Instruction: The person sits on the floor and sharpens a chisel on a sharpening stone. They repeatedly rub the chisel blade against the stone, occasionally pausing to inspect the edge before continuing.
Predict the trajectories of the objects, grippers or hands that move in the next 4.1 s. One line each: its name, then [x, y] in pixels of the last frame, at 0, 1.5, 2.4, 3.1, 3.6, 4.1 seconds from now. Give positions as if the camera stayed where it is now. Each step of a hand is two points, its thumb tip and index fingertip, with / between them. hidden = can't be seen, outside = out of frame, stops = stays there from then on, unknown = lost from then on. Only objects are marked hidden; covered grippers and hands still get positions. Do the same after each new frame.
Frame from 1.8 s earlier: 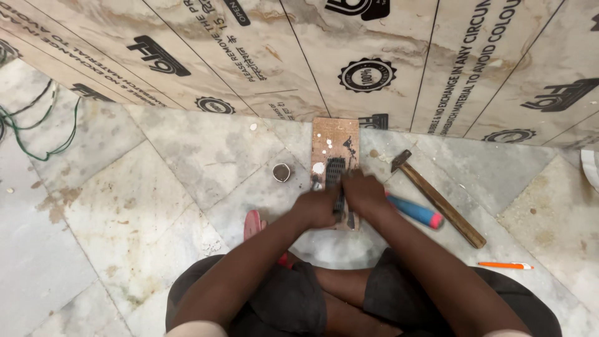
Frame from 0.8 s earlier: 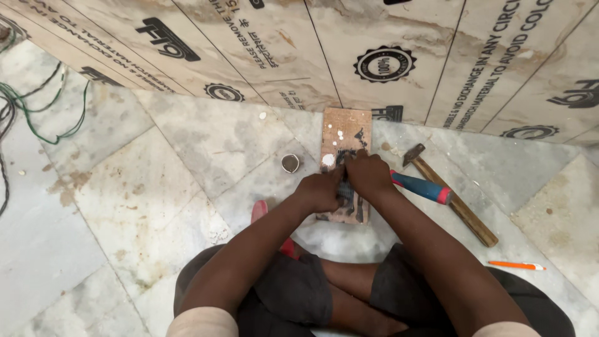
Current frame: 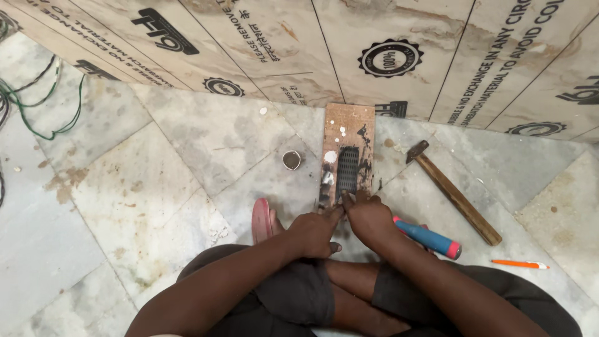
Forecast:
wide chisel with blue and red handle: [399, 223] [408, 212] [410, 183] [406, 205] [443, 160] [411, 246]
left hand: [334, 248]/[337, 212] [344, 236]/[347, 202] [353, 205]/[353, 168] [348, 231]/[348, 197] [379, 182]/[377, 147] [379, 209]/[380, 202]
right hand: [355, 207]/[349, 192] [363, 198]/[359, 187] [365, 173]/[362, 163] [361, 191]/[357, 178] [391, 138]/[394, 131] [417, 195]/[389, 195]

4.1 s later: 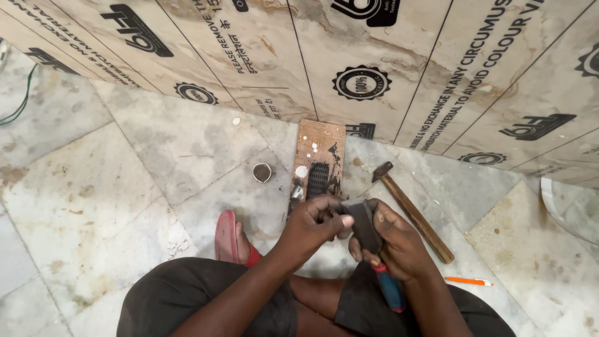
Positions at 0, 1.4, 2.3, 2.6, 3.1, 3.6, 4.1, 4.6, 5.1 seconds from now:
wide chisel with blue and red handle: [375, 256] [367, 270] [374, 259] [373, 259] [368, 263] [374, 260] [378, 306] outside [374, 331]
left hand: [348, 221]/[348, 216] [338, 227]/[346, 225] [324, 202]/[335, 208] [346, 222]/[340, 211] [346, 220]/[341, 210] [325, 207]/[334, 212] [339, 268]/[351, 255] outside/[367, 321] [366, 298]/[362, 293]
right hand: [382, 210]/[357, 209] [364, 227]/[341, 232] [378, 218]/[357, 219] [369, 222]/[358, 218] [354, 231]/[350, 220] [375, 223]/[355, 214] [394, 253]/[359, 244] [418, 318]/[368, 286] [401, 287]/[362, 270]

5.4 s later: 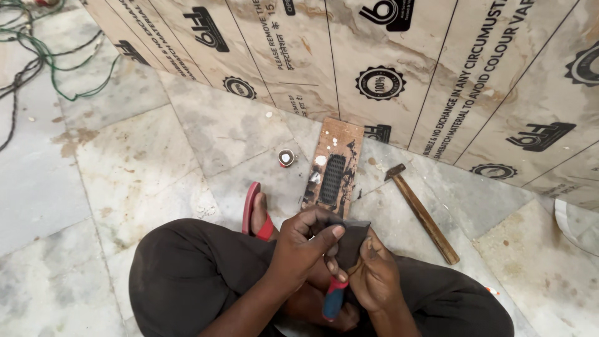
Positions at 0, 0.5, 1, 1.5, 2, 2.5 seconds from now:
wide chisel with blue and red handle: [343, 270] [329, 263] [322, 260] [321, 259] [318, 263] [318, 264]
left hand: [338, 229]/[341, 230] [324, 224]/[338, 224] [317, 223]/[320, 221] [315, 223]/[313, 221] [315, 223]/[311, 216] [321, 226]/[315, 213]
right hand: [369, 237]/[344, 228] [354, 233]/[329, 232] [345, 232]/[324, 231] [342, 231]/[322, 229] [335, 236]/[319, 230] [327, 240]/[317, 238]

